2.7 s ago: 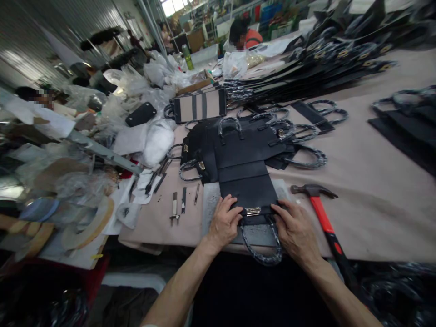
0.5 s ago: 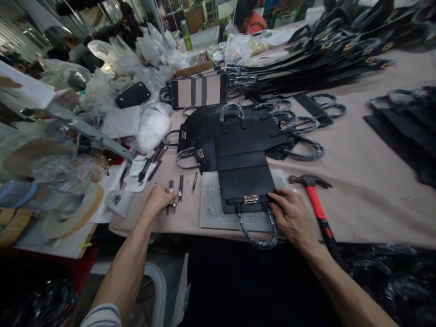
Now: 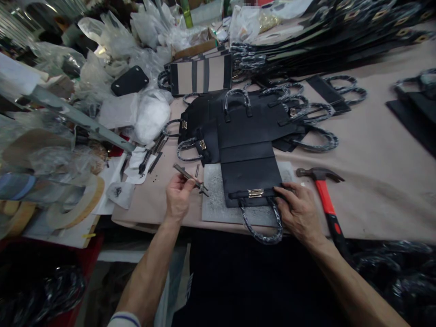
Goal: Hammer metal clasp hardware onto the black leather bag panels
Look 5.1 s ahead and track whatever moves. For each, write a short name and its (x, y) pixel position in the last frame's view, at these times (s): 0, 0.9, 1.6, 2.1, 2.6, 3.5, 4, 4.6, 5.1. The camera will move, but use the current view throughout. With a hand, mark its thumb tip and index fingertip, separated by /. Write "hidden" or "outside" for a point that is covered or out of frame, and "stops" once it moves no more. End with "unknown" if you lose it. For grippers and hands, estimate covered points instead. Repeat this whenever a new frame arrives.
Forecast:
red and black claw hammer: (330, 211) (330, 211) (330, 211) (330, 211) (330, 211) (330, 211) (332, 211) (350, 209) (342, 183)
two-pronged metal punch: (190, 178) (209, 189) (218, 192) (218, 197) (218, 194) (230, 189) stops
left hand: (194, 179)/(190, 177) (221, 194)/(219, 190) (228, 197)/(228, 194) (228, 200)/(229, 196) (228, 198)/(228, 194) (234, 194)/(235, 192) stops
right hand: (278, 198)/(273, 189) (279, 198)/(273, 189) (279, 198)/(273, 188) (279, 197)/(274, 188) (279, 198)/(274, 188) (279, 198)/(274, 189) (321, 201)/(326, 191) (335, 195)/(334, 200) (312, 196)/(310, 202)

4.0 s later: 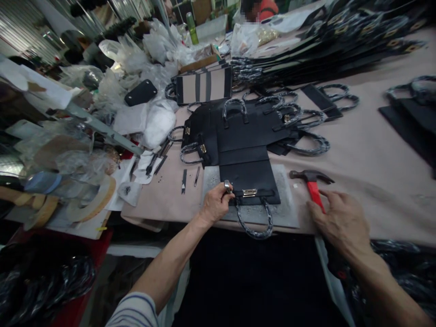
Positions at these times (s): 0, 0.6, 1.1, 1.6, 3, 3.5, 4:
red and black claw hammer: (322, 211) (329, 205) (305, 177) hidden (330, 209) stops
two-pronged metal punch: (228, 188) (229, 187) (229, 186) (231, 191) (218, 187) (222, 194) (220, 181)
left hand: (230, 194)/(233, 191) (229, 195)/(232, 194) (228, 195)/(232, 193) (229, 196)/(233, 192) (228, 191)/(228, 189) (229, 194)/(229, 191) (236, 185)/(232, 181)
right hand: (310, 200)/(316, 192) (313, 192)/(315, 198) (277, 188)/(281, 194) unknown

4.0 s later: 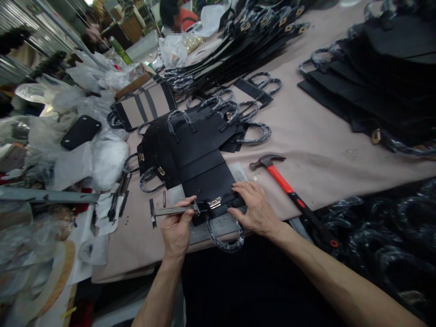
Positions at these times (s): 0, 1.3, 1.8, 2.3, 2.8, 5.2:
red and black claw hammer: (290, 191) (290, 191) (290, 191) (290, 191) (296, 201) (294, 187)
two-pronged metal punch: (175, 211) (218, 206) (217, 202) (223, 195) (228, 190) (147, 212)
left hand: (193, 208)/(189, 204) (229, 202)/(228, 199) (227, 199)/(228, 196) (230, 197)/(232, 194) (231, 199)/(234, 195) (149, 216)/(151, 222)
right hand: (232, 208)/(231, 191) (243, 202)/(235, 192) (243, 201)/(235, 192) (256, 197)/(251, 187) (282, 203)/(283, 202) (232, 206)/(228, 193)

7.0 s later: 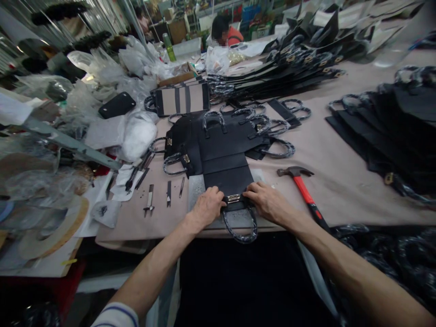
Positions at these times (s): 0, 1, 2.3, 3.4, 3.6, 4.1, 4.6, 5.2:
flat dark notched metal punch: (169, 193) (169, 193) (168, 192) (219, 200) (218, 199) (218, 198) (219, 198) (224, 192)
left hand: (223, 203)/(222, 202) (214, 209)/(223, 210) (173, 195)/(169, 197) (225, 200)/(223, 196) (225, 200)/(222, 197) (224, 199)/(222, 195) (225, 199)/(223, 196) (228, 196)/(230, 192)
right hand: (253, 199)/(245, 199) (262, 206)/(247, 205) (248, 194)/(244, 194) stops

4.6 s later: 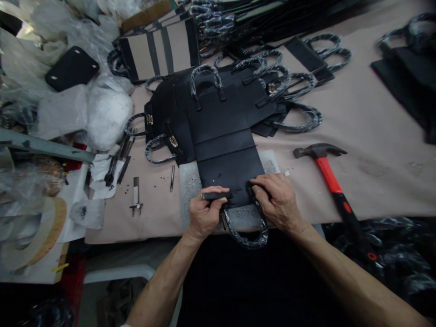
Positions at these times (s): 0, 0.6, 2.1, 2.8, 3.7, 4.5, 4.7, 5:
red and black claw hammer: (336, 188) (336, 188) (340, 206) (329, 255) (320, 189) stops
flat dark notched metal punch: (216, 195) (224, 187) (226, 196) (227, 196) (229, 202) (226, 195) (227, 206) (227, 208)
left hand: (224, 197)/(222, 193) (228, 192)/(230, 188) (229, 196)/(233, 192) (229, 196)/(234, 192) (235, 199)/(235, 192) (228, 196)/(231, 193) (231, 201)/(232, 198) (233, 204)/(233, 200)
right hand: (256, 187)/(251, 185) (255, 188)/(250, 185) (329, 195)/(329, 205) (368, 272)/(372, 269) (312, 187)/(312, 186) (251, 199)/(246, 187) stops

